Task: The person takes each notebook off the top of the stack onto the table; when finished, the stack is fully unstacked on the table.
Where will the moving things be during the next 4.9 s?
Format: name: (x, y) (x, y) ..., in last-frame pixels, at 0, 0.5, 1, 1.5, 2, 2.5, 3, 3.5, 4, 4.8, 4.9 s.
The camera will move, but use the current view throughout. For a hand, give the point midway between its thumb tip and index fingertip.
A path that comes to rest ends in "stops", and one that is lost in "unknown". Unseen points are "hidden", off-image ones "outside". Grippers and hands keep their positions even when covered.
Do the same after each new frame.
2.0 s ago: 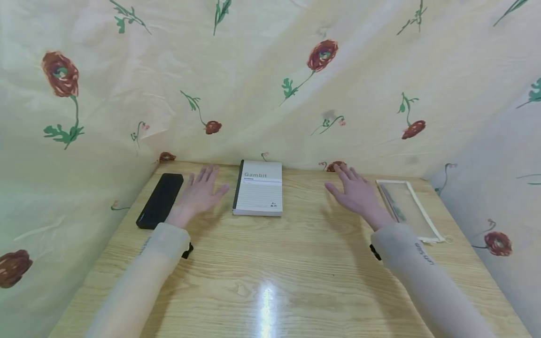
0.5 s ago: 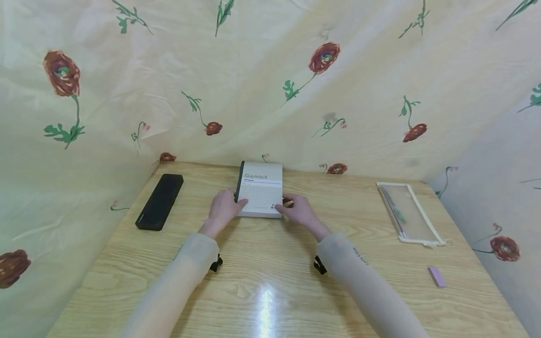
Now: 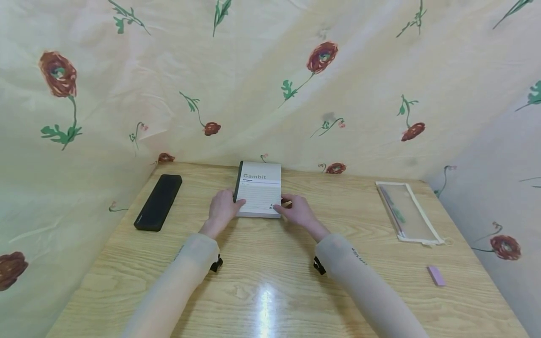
gray Gambit notebook: (259, 188) (258, 188) (258, 188) (249, 188) (225, 186) (211, 186) stops
left hand: (249, 200) (249, 201) (247, 201) (235, 199) (212, 197) (196, 197) (196, 199) (198, 203) (202, 207) (203, 201) (210, 197)

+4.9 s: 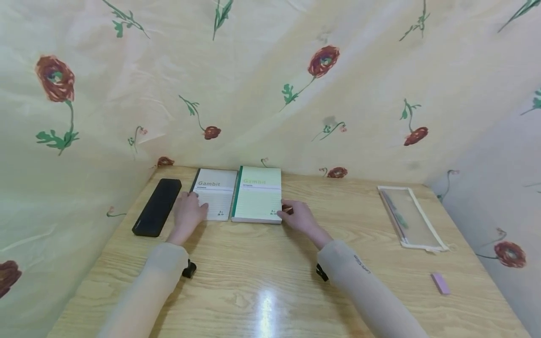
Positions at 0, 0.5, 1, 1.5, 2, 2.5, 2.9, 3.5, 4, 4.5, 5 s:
green Gambit notebook: (258, 193) (258, 193) (258, 193) (258, 193) (265, 193) (290, 192) (306, 194) (308, 201) stops
left hand: (209, 201) (240, 203) (245, 207) stops
right hand: (288, 206) (288, 206) (287, 205) (284, 208) (295, 204) (318, 203) (335, 207) (338, 213) (338, 215) (318, 206) (291, 204)

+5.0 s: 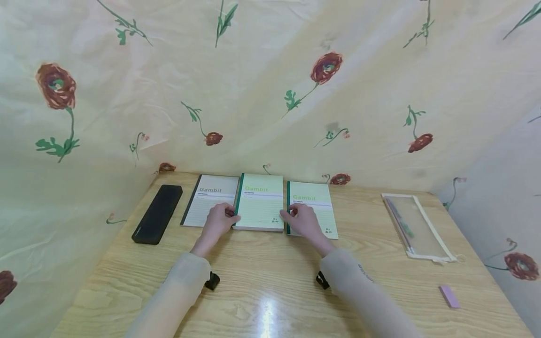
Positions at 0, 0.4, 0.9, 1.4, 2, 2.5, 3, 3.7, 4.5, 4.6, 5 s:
green Gambit notebook: (260, 201) (260, 201) (260, 200) (260, 201) (280, 202) (329, 202) (364, 208) (363, 213) stops
right hand: (293, 211) (287, 216) (288, 218) (288, 217) (310, 210) (359, 212) (395, 218) (396, 224) (396, 227) (394, 224) (362, 210)

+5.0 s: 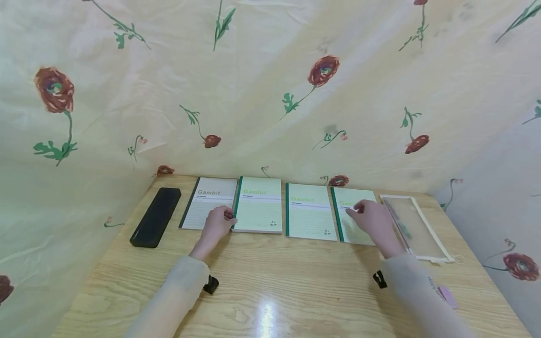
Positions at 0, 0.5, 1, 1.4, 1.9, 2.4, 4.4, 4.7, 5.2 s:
right hand: (360, 211) (310, 207) (288, 221) (287, 221) (288, 221) (296, 218) unknown

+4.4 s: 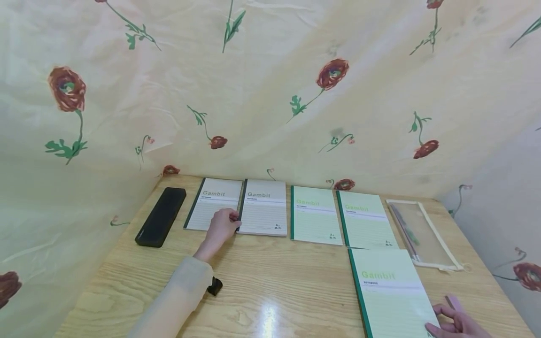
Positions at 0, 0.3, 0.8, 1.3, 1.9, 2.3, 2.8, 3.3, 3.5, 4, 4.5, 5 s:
gray Gambit notebook: (263, 207) (263, 207) (263, 207) (263, 207) (263, 207) (263, 207) (263, 207) (263, 207) (263, 207) (264, 207) (266, 207) (281, 210)

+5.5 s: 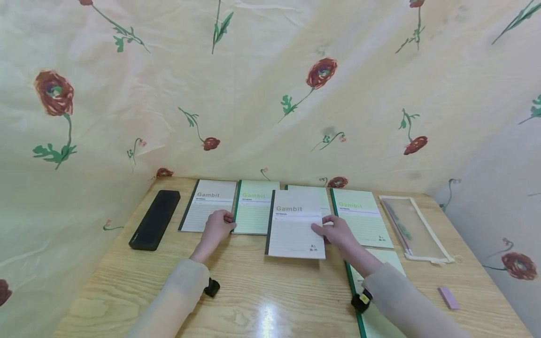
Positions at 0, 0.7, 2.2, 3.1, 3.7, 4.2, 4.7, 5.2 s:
gray Gambit notebook: (296, 223) (317, 270) (319, 285) stops
right hand: (325, 226) (347, 273) (350, 292) (349, 282) (334, 239) (306, 215) (290, 207) (285, 211)

